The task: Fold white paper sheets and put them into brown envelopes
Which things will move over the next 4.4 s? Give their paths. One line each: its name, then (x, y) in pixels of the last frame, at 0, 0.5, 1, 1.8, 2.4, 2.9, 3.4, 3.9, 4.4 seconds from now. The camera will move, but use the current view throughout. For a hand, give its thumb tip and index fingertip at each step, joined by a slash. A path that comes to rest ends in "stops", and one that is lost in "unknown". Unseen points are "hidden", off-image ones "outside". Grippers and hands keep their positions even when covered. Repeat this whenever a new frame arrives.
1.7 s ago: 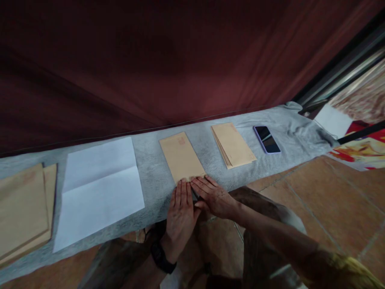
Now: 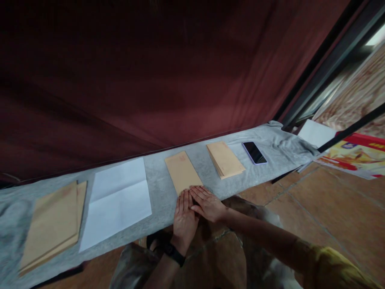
brown envelope: (183, 173) (183, 172) (182, 172) (183, 172) (181, 170) (179, 168) (177, 173) (181, 170) (187, 159)
left hand: (193, 210)/(191, 193) (196, 208)/(190, 193) (196, 208)/(186, 195) (185, 195)/(178, 187) (185, 192)/(172, 182) (187, 188)/(180, 182) (185, 188)/(182, 186) (182, 184)/(185, 184) (190, 187)/(190, 185)
right hand: (191, 209)/(188, 192) (197, 204)/(192, 188) (202, 201)/(198, 186) (202, 189)/(200, 182) (197, 184)/(200, 183) unknown

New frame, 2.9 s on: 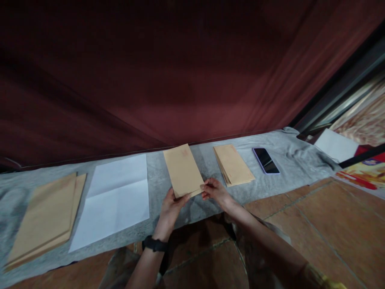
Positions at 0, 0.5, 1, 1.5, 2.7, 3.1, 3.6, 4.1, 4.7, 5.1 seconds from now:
brown envelope: (183, 170) (181, 175) (185, 172) (193, 161) (187, 179) stops
left hand: (191, 193)/(183, 185) (188, 193)/(184, 190) (185, 189)/(189, 188) (193, 193)/(193, 190) (191, 200)/(177, 187) (187, 201)/(183, 189) (203, 210)/(196, 193) (208, 220)/(196, 198) (204, 221)/(190, 200) (203, 222)/(188, 201)

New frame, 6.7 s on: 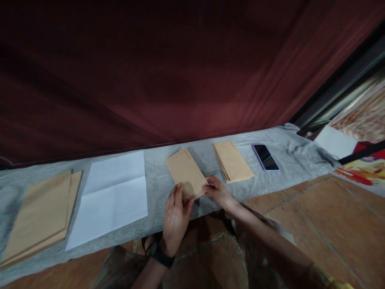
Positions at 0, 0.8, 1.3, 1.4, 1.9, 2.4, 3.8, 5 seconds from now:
brown envelope: (186, 174) (180, 171) (183, 166) (183, 167) (205, 159) (235, 156) (233, 160) (232, 161)
left hand: (191, 200)/(183, 187) (193, 198)/(192, 193) (196, 196)/(195, 191) (197, 195)/(195, 191) (196, 194)/(194, 190) (197, 195)/(195, 193) (194, 196)/(194, 195) (116, 194)/(104, 191)
right hand: (202, 188)/(205, 183) (205, 182)/(204, 178) (201, 187)/(201, 190) (201, 187)/(201, 190) (217, 178)/(219, 181) (242, 170)/(247, 174) (241, 176)/(241, 181) (195, 193)/(194, 194)

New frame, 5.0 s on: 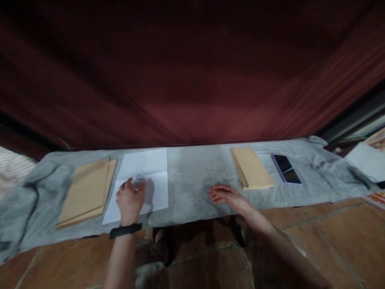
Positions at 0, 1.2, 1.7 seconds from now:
left hand: (144, 182)/(134, 179) (132, 191)/(119, 193) (133, 192)/(119, 192)
right hand: (214, 192)/(211, 193) (169, 205)/(166, 202) (169, 204)/(167, 201)

